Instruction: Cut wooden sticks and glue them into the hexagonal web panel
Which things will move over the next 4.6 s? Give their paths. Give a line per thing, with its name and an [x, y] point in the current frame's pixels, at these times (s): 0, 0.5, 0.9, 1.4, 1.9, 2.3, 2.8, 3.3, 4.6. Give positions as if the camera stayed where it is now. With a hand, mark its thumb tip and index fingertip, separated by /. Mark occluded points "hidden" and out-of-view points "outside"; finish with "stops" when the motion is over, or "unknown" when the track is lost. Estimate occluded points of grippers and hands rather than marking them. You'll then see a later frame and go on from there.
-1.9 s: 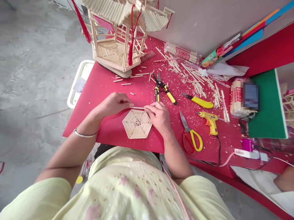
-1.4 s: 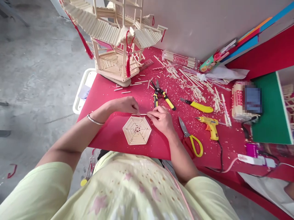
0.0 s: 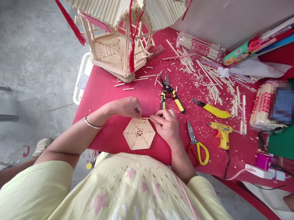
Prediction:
right hand: [154, 119]/[149, 116] [153, 118]/[147, 115] [151, 118]/[147, 115] [151, 118]/[146, 114] [154, 127]/[150, 121] [154, 126]/[151, 118] [152, 124]/[150, 119] [151, 125]/[148, 121] [152, 125]/[148, 122]

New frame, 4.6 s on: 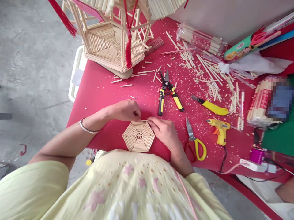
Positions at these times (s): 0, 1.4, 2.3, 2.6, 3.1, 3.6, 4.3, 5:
short wooden stick: [144, 121] [144, 121] [144, 121] [144, 121] [144, 121] [152, 120] [159, 125] [148, 100]
left hand: [138, 119]/[136, 122] [138, 119]/[136, 122] [138, 119]/[136, 122] [138, 119]/[136, 123] [138, 119]/[136, 122] [151, 121]/[148, 123] [158, 128]/[156, 128] [147, 105]/[145, 106]
right hand: [150, 123]/[146, 120] [150, 123]/[146, 121] [150, 122]/[146, 120] [150, 122]/[146, 120] [150, 122]/[147, 121] [157, 123]/[153, 120] [165, 129]/[159, 124] [166, 113]/[181, 97]

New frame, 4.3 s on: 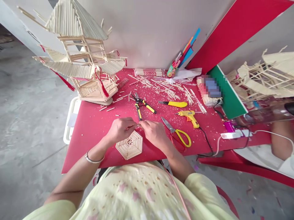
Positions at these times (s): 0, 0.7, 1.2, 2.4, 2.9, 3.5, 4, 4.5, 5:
short wooden stick: [138, 125] [124, 110] [123, 108] [130, 115] [130, 114] [130, 115] [128, 114] [125, 111] [128, 115]
black and yellow wire-stripper pliers: [140, 104] [142, 105] [140, 118] [141, 123] [141, 123] [141, 123] [143, 123] [142, 109] [143, 110]
left hand: [136, 126]/[137, 128] [124, 113]/[124, 115] [122, 111]/[123, 113] [129, 116]/[129, 120] [128, 118]/[129, 121] [128, 119]/[129, 122] [128, 114]/[129, 118] [128, 111]/[127, 112] [129, 114]/[129, 113]
right hand: [142, 126]/[139, 125] [143, 118]/[150, 104] [141, 135]/[138, 121] [146, 135]/[139, 120] [147, 136]/[140, 119] [147, 137]/[139, 118] [148, 138]/[141, 130] [145, 118]/[150, 108] [180, 143]/[181, 130]

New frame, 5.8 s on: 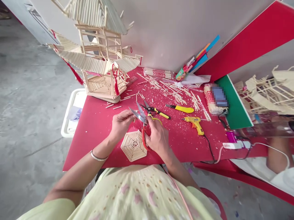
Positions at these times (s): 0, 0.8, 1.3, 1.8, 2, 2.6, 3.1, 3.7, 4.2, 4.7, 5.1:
short wooden stick: [134, 118] [134, 118] [136, 119] [134, 116] [137, 120] [136, 127] [136, 128] [135, 130] [135, 130] [137, 119] [137, 117]
scissors with red and yellow handles: [146, 123] [144, 124] [144, 123] [168, 133] [176, 142] stops
left hand: [138, 116]/[137, 114] [136, 116]/[137, 116] [138, 117]/[138, 117] [136, 117]/[135, 115] [138, 122]/[137, 122] [136, 129]/[136, 130] [131, 129]/[132, 131] [130, 130]/[131, 132] [131, 130]/[131, 132] [137, 122]/[134, 123] [138, 118]/[138, 115]
right hand: [145, 130]/[147, 116] [144, 129]/[143, 119] [143, 127]/[142, 119] [164, 134]/[169, 128] [178, 148]/[180, 139] [139, 127]/[138, 126] [142, 126]/[138, 125] [142, 128]/[138, 127] [142, 128]/[138, 127] [159, 128]/[160, 122] [183, 153]/[182, 140]

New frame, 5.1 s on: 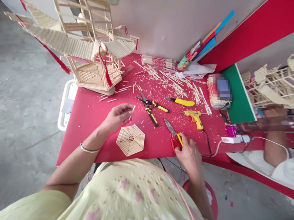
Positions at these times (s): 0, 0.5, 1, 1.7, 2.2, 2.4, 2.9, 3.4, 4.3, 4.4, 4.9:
short wooden stick: [133, 111] [132, 109] [131, 108] [128, 104] [129, 109] [128, 109] [129, 108] [130, 106] [131, 107] [132, 113] [131, 124]
scissors with red and yellow handles: [175, 136] [183, 141] [175, 135] [140, 114] [137, 114] [137, 115] [136, 117] [137, 118] [169, 128] [177, 134] [177, 135]
left hand: [134, 112]/[133, 109] [134, 111]/[134, 108] [132, 109]/[133, 107] [128, 108]/[130, 103] [129, 108]/[133, 108] [129, 109]/[133, 109] [129, 109]/[134, 107] [131, 109]/[134, 106] [131, 110]/[130, 110] [130, 115]/[129, 116] [127, 124]/[129, 126]
right hand: [181, 147]/[181, 134] [148, 118]/[158, 104] [180, 147]/[182, 133] [138, 120]/[141, 108] [137, 120]/[138, 110] [137, 121]/[137, 110] [137, 119]/[135, 112] [137, 119]/[134, 112] [164, 129]/[169, 122] [172, 137]/[178, 129] [146, 129]/[143, 125]

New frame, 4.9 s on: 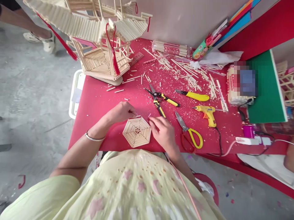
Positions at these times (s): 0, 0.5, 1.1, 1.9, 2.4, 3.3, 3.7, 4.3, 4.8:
short wooden stick: [138, 116] [139, 117] [139, 117] [139, 112] [139, 102] [138, 104] [139, 103] [138, 101] [136, 102]
scissors with red and yellow handles: [188, 131] [188, 131] [188, 131] [188, 131] [186, 131] [154, 113] [153, 113] [153, 112] [147, 111]
left hand: [134, 116]/[136, 118] [134, 117]/[135, 119] [134, 117]/[135, 119] [137, 113]/[136, 114] [141, 106]/[141, 103] [139, 105]/[143, 104] [139, 105]/[142, 104] [139, 103]/[139, 103] [139, 102]/[138, 101]
right hand: [153, 123]/[150, 118] [147, 122]/[144, 118] [147, 122]/[144, 119] [153, 123]/[150, 118] [192, 141]/[193, 127] [149, 118]/[153, 104] [147, 118]/[150, 107] [145, 119]/[152, 104] [140, 117]/[146, 104]

